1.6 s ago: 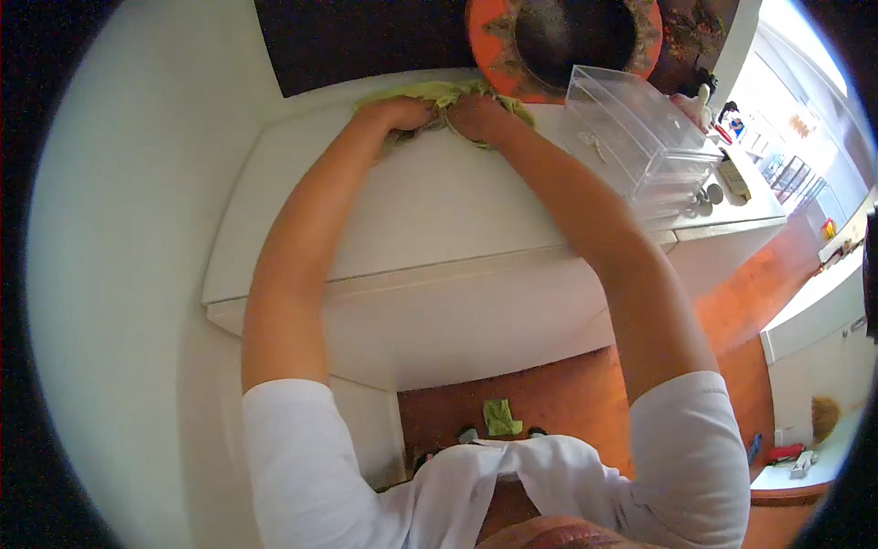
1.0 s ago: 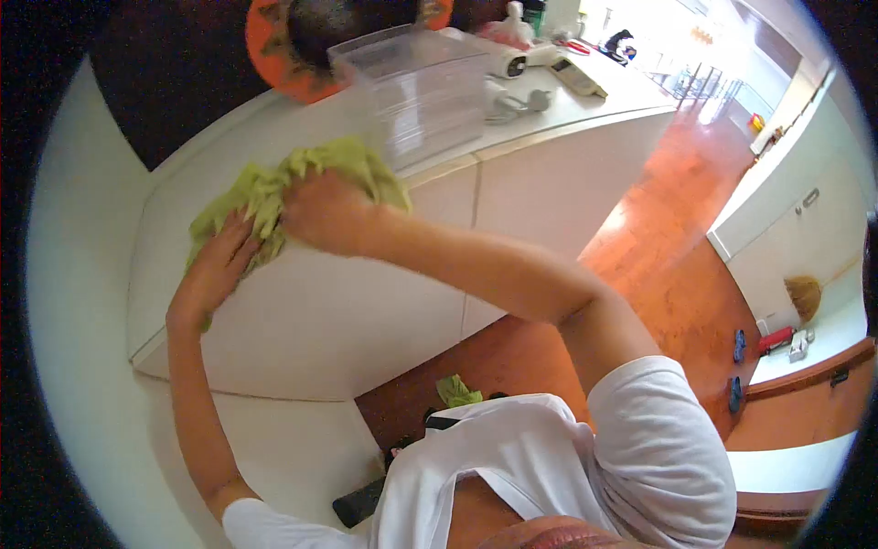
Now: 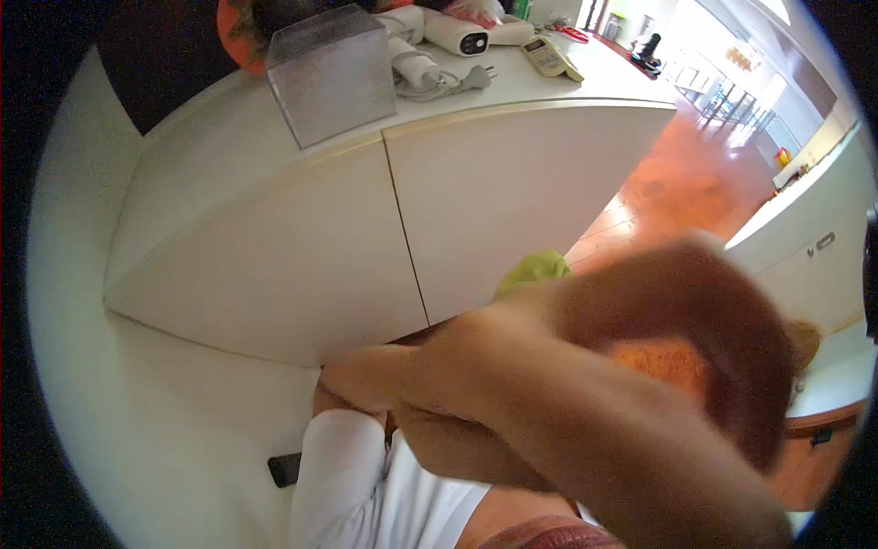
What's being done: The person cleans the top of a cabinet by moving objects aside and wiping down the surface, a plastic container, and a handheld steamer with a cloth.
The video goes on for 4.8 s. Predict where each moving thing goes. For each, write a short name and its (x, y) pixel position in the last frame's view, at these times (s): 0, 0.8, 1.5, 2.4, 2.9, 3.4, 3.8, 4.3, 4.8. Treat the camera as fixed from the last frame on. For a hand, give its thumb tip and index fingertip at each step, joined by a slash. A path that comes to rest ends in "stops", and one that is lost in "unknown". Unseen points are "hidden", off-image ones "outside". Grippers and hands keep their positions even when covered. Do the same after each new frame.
green cleaning cloth: (535, 272) (509, 295) (481, 212) (308, 187) (191, 93) (150, 125) (142, 131) (149, 121) (212, 62)
clear plastic container: (332, 75) (332, 75) (332, 75) (280, 91) (207, 140) (229, 142) (235, 142) (239, 142) (231, 126)
left hand: (609, 529)/(717, 468) (607, 544)/(746, 426) (550, 521)/(636, 193) (229, 104)/(195, 91) (150, 162)/(135, 151) (148, 166)/(138, 152) (149, 163)/(130, 153) stops
right hand: (575, 307)/(550, 299) (569, 286)/(546, 271) (547, 203)/(516, 173) (303, 135)/(305, 108) (186, 31)/(197, 28) (160, 125)/(149, 127) (147, 133)/(151, 124) (156, 118)/(155, 115) (211, 61)/(219, 61)

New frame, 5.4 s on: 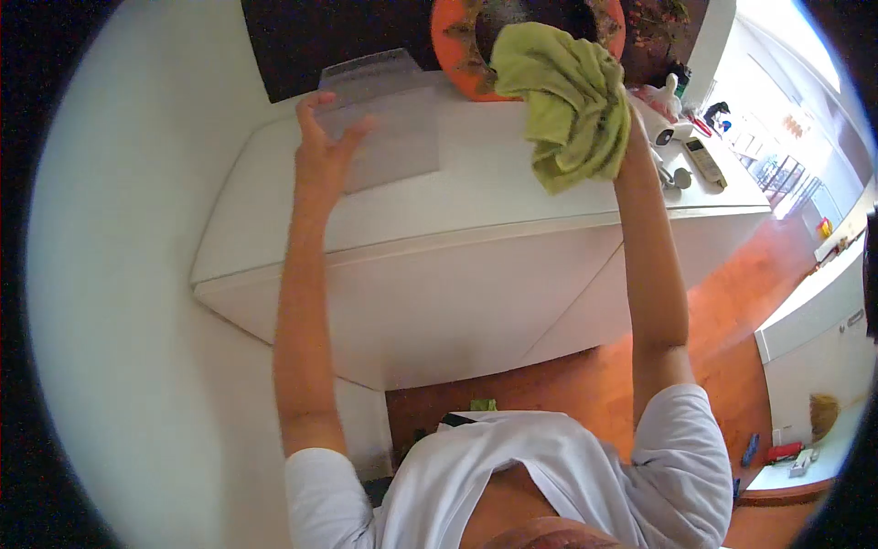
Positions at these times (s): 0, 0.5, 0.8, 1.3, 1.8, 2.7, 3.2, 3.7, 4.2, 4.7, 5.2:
green cleaning cloth: (565, 104) (739, 226) (756, 244) (731, 250) (727, 248) (703, 243) (620, 376) (589, 365) (578, 353) (574, 319) (577, 349)
clear plastic container: (377, 121) (358, 99) (322, 105) stops
white handheld steamer with cord: (658, 162) (658, 162) (658, 162) (630, 131) (645, 104) (578, 346) (540, 415) (565, 426) (557, 402) (569, 375) (528, 385)
left hand: (372, 120)/(328, 98) (366, 88)/(333, 76) (542, 62)/(497, 34) (619, 130)/(570, 76) (604, 99)/(596, 98) (611, 367)/(542, 320) (571, 408)/(529, 378) (583, 396)/(558, 385) (584, 395)/(551, 380) (597, 395)/(566, 375) (565, 399)/(535, 383)
right hand: (615, 68)/(582, 57) (769, 220)/(754, 193) (780, 244)/(769, 221) (755, 258)/(743, 243) (750, 256)/(738, 241) (739, 243)/(722, 226) (638, 386)/(612, 357) (608, 392)/(590, 370) (590, 372)/(570, 358) (592, 303)/(570, 317) (565, 364)/(562, 307)

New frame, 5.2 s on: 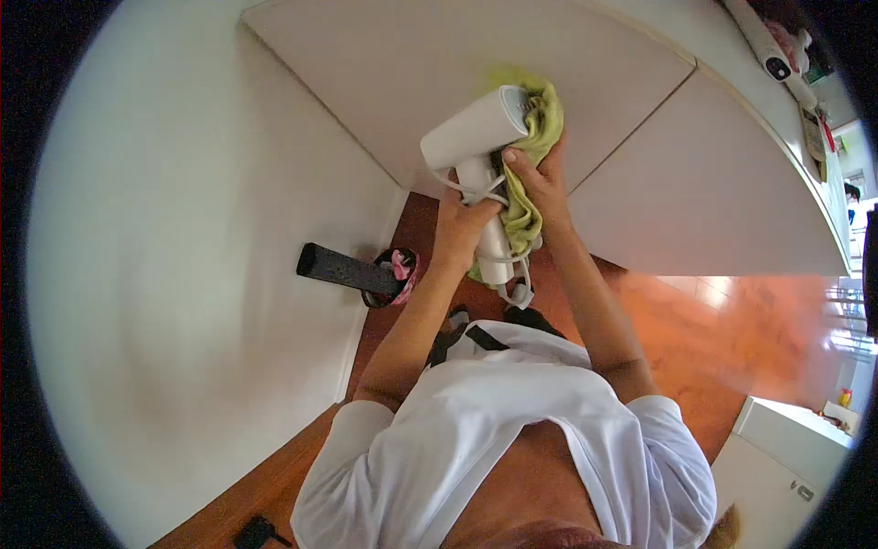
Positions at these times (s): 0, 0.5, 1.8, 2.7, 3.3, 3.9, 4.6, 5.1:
green cleaning cloth: (535, 151) (481, 158) (600, 175) (781, 183) outside outside outside outside
white handheld steamer with cord: (477, 172) (437, 193) outside outside outside stops
left hand: (500, 201)/(485, 173) (448, 209)/(457, 195) outside outside outside outside outside outside
right hand: (506, 148)/(543, 106) (472, 191)/(488, 143) (634, 181)/(624, 169) (797, 242)/(796, 226) outside outside outside (675, 6)/outside

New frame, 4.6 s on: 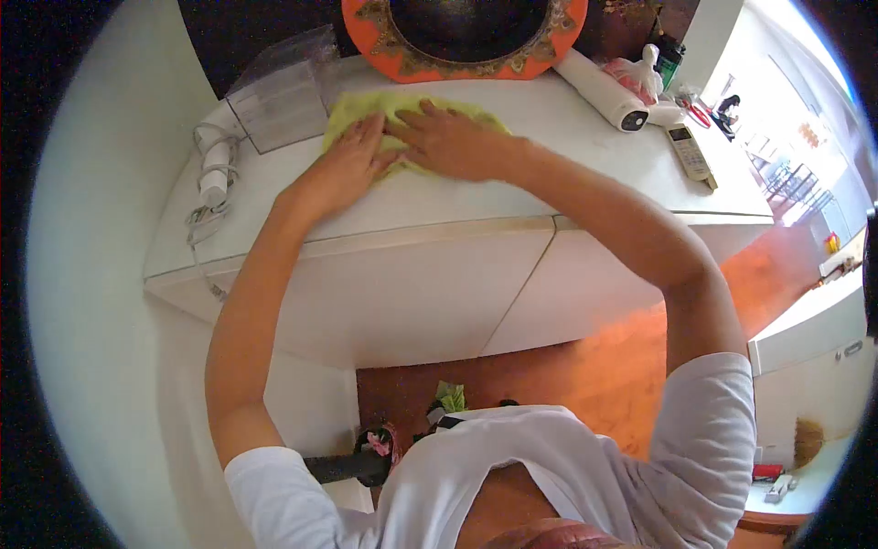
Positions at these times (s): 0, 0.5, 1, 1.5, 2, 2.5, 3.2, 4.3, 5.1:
green cleaning cloth: (405, 130) (503, 83) (557, 183) (523, 109) (506, 162) (364, 177) (701, 221) (432, 127) (697, 197)
small knotted plastic bag with pink contents: (637, 75) (637, 75) (637, 75) (637, 75) (637, 75) (637, 75) (637, 75) (637, 75) (660, 86)
left hand: (387, 156)/(385, 112) (504, 108)/(508, 98) (549, 231)/(549, 186) (518, 130)/(512, 125) (488, 185)/(497, 157) (320, 205)/(327, 175) (695, 248)/(705, 219) (405, 151)/(401, 133) (656, 85)/(663, 66)
right hand: (405, 165)/(389, 136) (531, 112)/(519, 98) (589, 232)/(566, 193) (545, 129)/(535, 119) (536, 188)/(521, 179) (372, 202)/(360, 190) (714, 240)/(706, 215) (456, 146)/(444, 146) (703, 220)/(699, 191)

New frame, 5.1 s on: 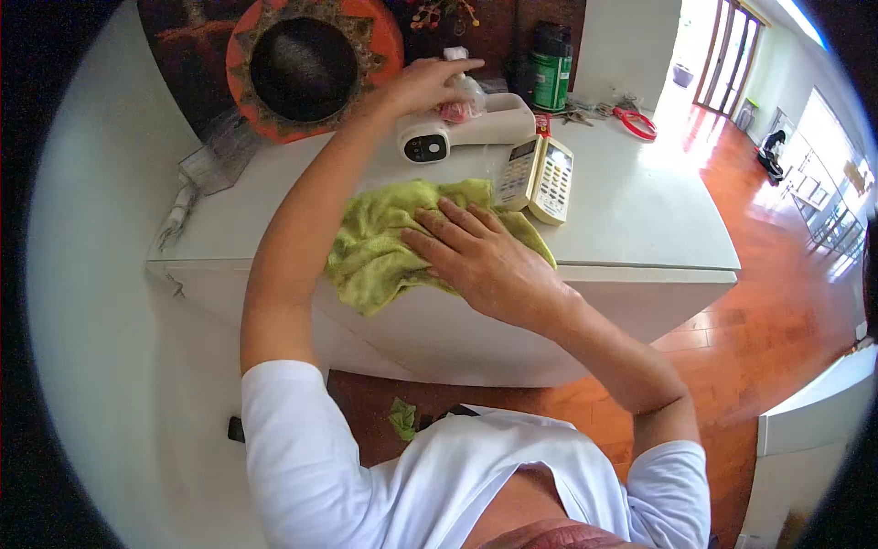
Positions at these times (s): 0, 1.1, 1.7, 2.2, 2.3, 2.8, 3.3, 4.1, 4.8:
green cleaning cloth: (412, 240) (395, 240) (394, 241) (398, 242) (405, 240) (410, 240) (398, 239) (397, 237) (417, 251)
small knotted plastic bag with pink contents: (458, 93) (227, 152) (248, 150) (239, 151) stops
white appliance with black control panel: (442, 132) (442, 132) (442, 132) (442, 132) (459, 119) (454, 120) (367, 103) (218, 221) (235, 199)
left hand: (462, 93)/(480, 65) (203, 139)/(201, 133) (235, 142)/(228, 132) (413, 125)/(412, 91) (459, 145)/(461, 105) (480, 148)/(487, 103) (393, 117)/(394, 63) (231, 237)/(224, 200) (265, 206)/(250, 169)
right hand: (440, 271)/(416, 230) (425, 269)/(400, 230) (426, 268)/(402, 229) (424, 266)/(406, 228) (425, 267)/(409, 227) (436, 265)/(416, 228) (437, 267)/(417, 229) (430, 265)/(407, 229) (490, 208)/(483, 156)

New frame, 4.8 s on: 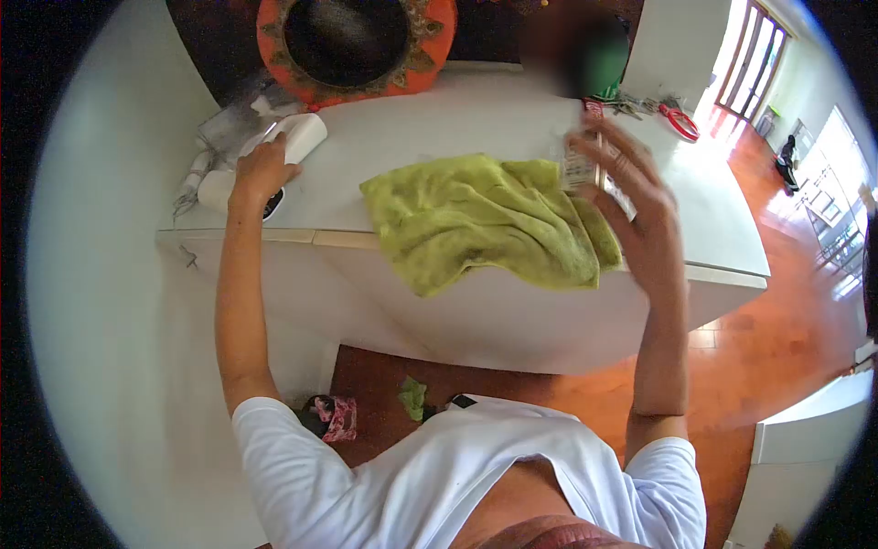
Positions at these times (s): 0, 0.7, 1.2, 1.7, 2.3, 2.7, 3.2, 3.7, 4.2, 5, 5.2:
green cleaning cloth: (487, 222) (487, 222) (487, 222) (487, 222) (487, 222) (487, 222) (487, 222) (482, 140) (484, 86) (510, 130) (565, 177)
cream remote control: (579, 162) (602, 166) (581, 115) (386, 66) (310, 156) (321, 146) (317, 161) stops
cream remote control: (613, 181) (624, 164) (638, 168) (496, 92) (354, 140) (349, 151) stops
left hand: (296, 172)/(280, 132) (601, 220)/(607, 146) (579, 127)/(583, 119) (371, 84)/(380, 63) (311, 184)/(312, 134) (307, 175)/(294, 131) (440, 239)/(458, 175) (480, 147)/(490, 121) (472, 88)/(472, 86) (495, 141)/(511, 118) (565, 192)/(576, 159)
right hand: (580, 193)/(580, 138) (606, 205)/(612, 151) (649, 203)/(639, 153) (529, 123)/(486, 80) (352, 170)/(332, 143) (346, 187)/(328, 146) (534, 250)/(503, 188) (534, 143)/(510, 119) (497, 78)/(494, 78) (553, 151)/(538, 137) (615, 202)/(602, 182)

